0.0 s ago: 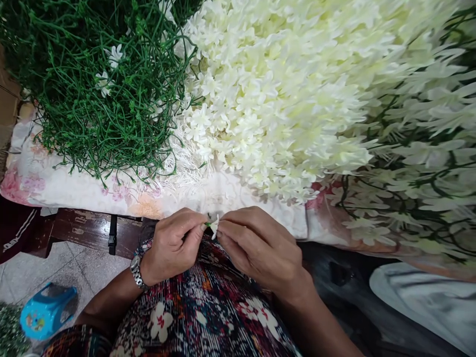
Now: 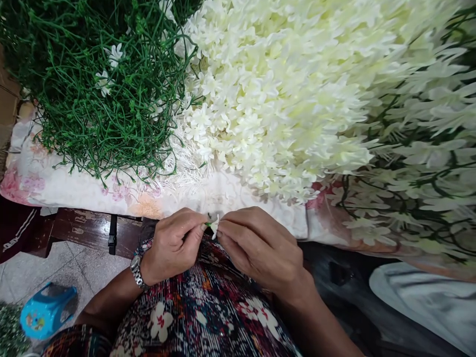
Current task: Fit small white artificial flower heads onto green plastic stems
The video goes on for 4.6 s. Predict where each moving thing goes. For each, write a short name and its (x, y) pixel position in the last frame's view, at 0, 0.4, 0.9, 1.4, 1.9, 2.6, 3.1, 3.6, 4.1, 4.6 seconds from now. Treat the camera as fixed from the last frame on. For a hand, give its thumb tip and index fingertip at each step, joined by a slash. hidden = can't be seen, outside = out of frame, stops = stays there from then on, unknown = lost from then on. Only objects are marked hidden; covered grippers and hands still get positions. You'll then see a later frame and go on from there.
small white flower head: (215, 227) (215, 228) (213, 227) (212, 222) (212, 222) (212, 219) (211, 220) (211, 220) stops
left hand: (201, 227)/(212, 225) (201, 230)/(211, 227) (200, 229)/(207, 234) (198, 222)/(207, 231) (201, 221)/(209, 229) (200, 219)/(209, 224) (201, 221)/(208, 227) (203, 221)/(209, 227) (197, 224)/(208, 221) (197, 220)/(203, 226)
right hand: (222, 233)/(217, 229) (221, 233)/(216, 232) (221, 232)/(213, 230) (220, 223)/(214, 224) (219, 221)/(215, 222) (220, 223)/(213, 223) (219, 225)/(213, 225) (218, 222)/(212, 223) (222, 225)/(215, 224) (222, 226)/(216, 216)

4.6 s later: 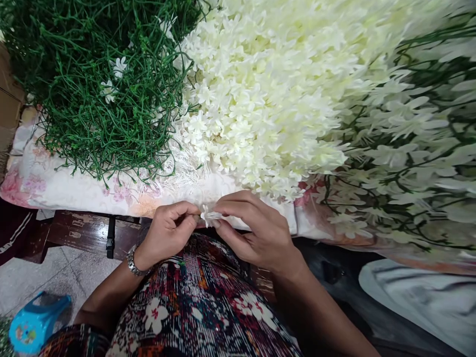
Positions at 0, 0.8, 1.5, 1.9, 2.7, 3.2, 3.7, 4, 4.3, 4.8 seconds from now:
small white flower head: (206, 215) (206, 218) (204, 218) (206, 217) (206, 228) (204, 225) (203, 223) (202, 222) (200, 220) (197, 218)
left hand: (196, 218)/(201, 224) (195, 219)/(201, 227) (197, 218)/(201, 228) (199, 220)/(204, 225) (198, 228)/(199, 238) (197, 226)/(200, 232) (196, 226)/(199, 230) (195, 224)/(199, 230) (195, 220)/(197, 231) (193, 219)/(197, 226)
right hand: (219, 222)/(214, 212) (214, 221)/(207, 221) (212, 221)/(206, 222) (214, 220)/(207, 221) (217, 229)/(206, 216) (215, 229)/(208, 226) (211, 225)/(206, 225) (209, 225)/(204, 224) (207, 222)/(203, 221) (202, 221)/(198, 221)

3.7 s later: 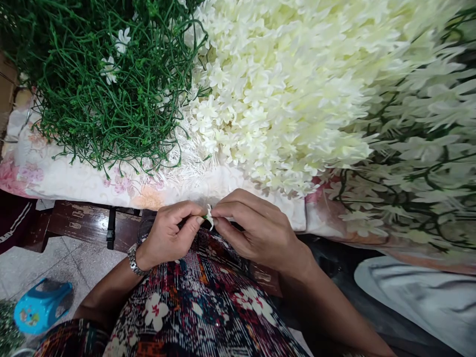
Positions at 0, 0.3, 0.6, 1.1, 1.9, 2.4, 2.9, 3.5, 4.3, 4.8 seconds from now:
green plastic stem: (205, 217) (203, 216) (201, 213) (199, 217) (195, 227) (193, 210) (210, 198) (217, 191) (156, 191) (162, 195)
small white flower head: (209, 217) (208, 215) (206, 214) (202, 212) (175, 233) (173, 218) (187, 204) (198, 194) (142, 198) (146, 196)
small white flower head: hidden hidden hidden hidden hidden hidden hidden (230, 194) (170, 193) (177, 200)
left hand: (201, 220)/(204, 224) (200, 217)/(204, 224) (200, 214)/(202, 225) (198, 213)/(202, 220) (171, 234)/(174, 231) (196, 219)/(194, 216) (215, 199)/(212, 202) (229, 197)/(224, 190) (170, 195)/(165, 192) (176, 199)/(172, 197)
right hand: (218, 219)/(212, 219) (215, 219)/(211, 218) (213, 216)/(209, 215) (208, 215)/(203, 214) (206, 219)/(199, 217) (206, 225)/(197, 217) (295, 183)/(298, 185) (236, 202)/(238, 196) (198, 184)/(193, 187) (224, 182)/(219, 173)

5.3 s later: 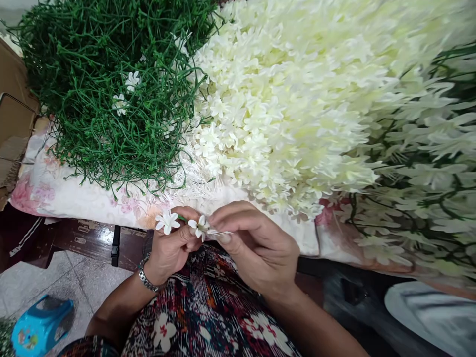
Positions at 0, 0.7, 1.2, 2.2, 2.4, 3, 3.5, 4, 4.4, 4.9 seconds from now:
green plastic stem: (183, 219) (182, 223) (189, 227) (212, 234) (212, 234) (202, 246) (203, 244) (207, 243) (207, 242) (208, 227)
small white flower head: (167, 221) (167, 228) (174, 234) (195, 247) (200, 251) (209, 249) (212, 245) (215, 241) (216, 240) (200, 240)
small white flower head: (199, 227) (198, 229) (205, 232) (225, 236) (221, 236) (218, 228) (216, 225) (216, 222) (215, 220) (216, 226)
left hand: (199, 227)/(197, 224) (198, 227)/(197, 225) (203, 232)/(206, 229) (208, 239)/(225, 234) (205, 243)/(224, 232) (197, 241)/(212, 239) (197, 241)/(212, 236) (195, 242)/(211, 234) (197, 241)/(213, 232) (197, 236)/(215, 225)
right hand: (221, 235)/(221, 234) (210, 238)/(203, 229) (218, 241)/(211, 231) (234, 242)/(231, 239) (232, 242)/(228, 241) (228, 235)/(219, 234) (223, 231)/(217, 231) stops

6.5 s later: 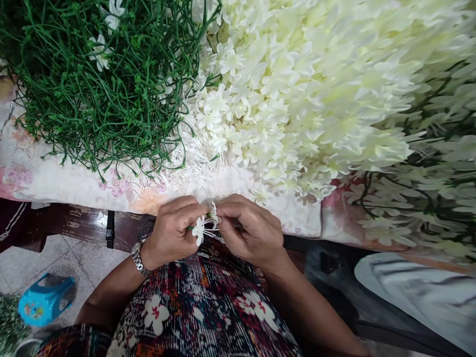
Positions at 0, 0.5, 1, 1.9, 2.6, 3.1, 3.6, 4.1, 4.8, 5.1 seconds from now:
green plastic stem: (206, 215) (192, 229) (195, 226) (201, 212) (206, 213) (208, 213) (206, 215) (201, 219) (200, 210) (201, 209)
small white flower head: (199, 230) (201, 233) (204, 229) (186, 225) (197, 226) (200, 227) (203, 228) (205, 228) (181, 212) (181, 215)
left hand: (192, 222)/(211, 221) (194, 221)/(202, 229) (197, 216)/(203, 226) (200, 218)/(211, 218) (198, 218)/(210, 217) (195, 219)/(210, 220) (194, 220)/(207, 223) (197, 218)/(206, 223) (209, 214)/(210, 219) (209, 213)/(212, 218)

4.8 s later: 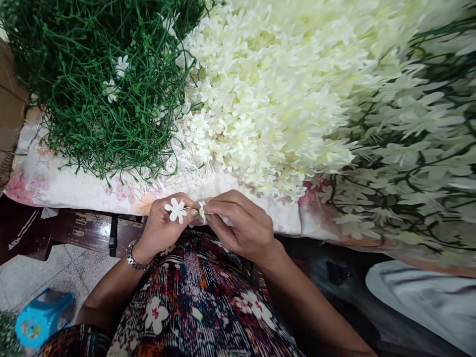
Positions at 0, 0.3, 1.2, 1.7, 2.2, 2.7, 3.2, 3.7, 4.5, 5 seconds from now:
left hand: (198, 211)/(200, 216) (199, 210)/(202, 215) (195, 209)/(199, 213) (193, 210)/(194, 212) (201, 216)/(200, 222) (206, 217)/(205, 219) (200, 213)/(204, 211) (197, 214)/(200, 215) (195, 212)/(201, 217) (201, 218)/(209, 202)
right hand: (210, 217)/(206, 211) (212, 215)/(207, 213) (207, 210)/(201, 209) (224, 215)/(220, 204) (214, 224)/(206, 217) (210, 218)/(205, 218) (215, 209)/(209, 212) (213, 217)/(208, 212) (209, 213)/(205, 216) unknown

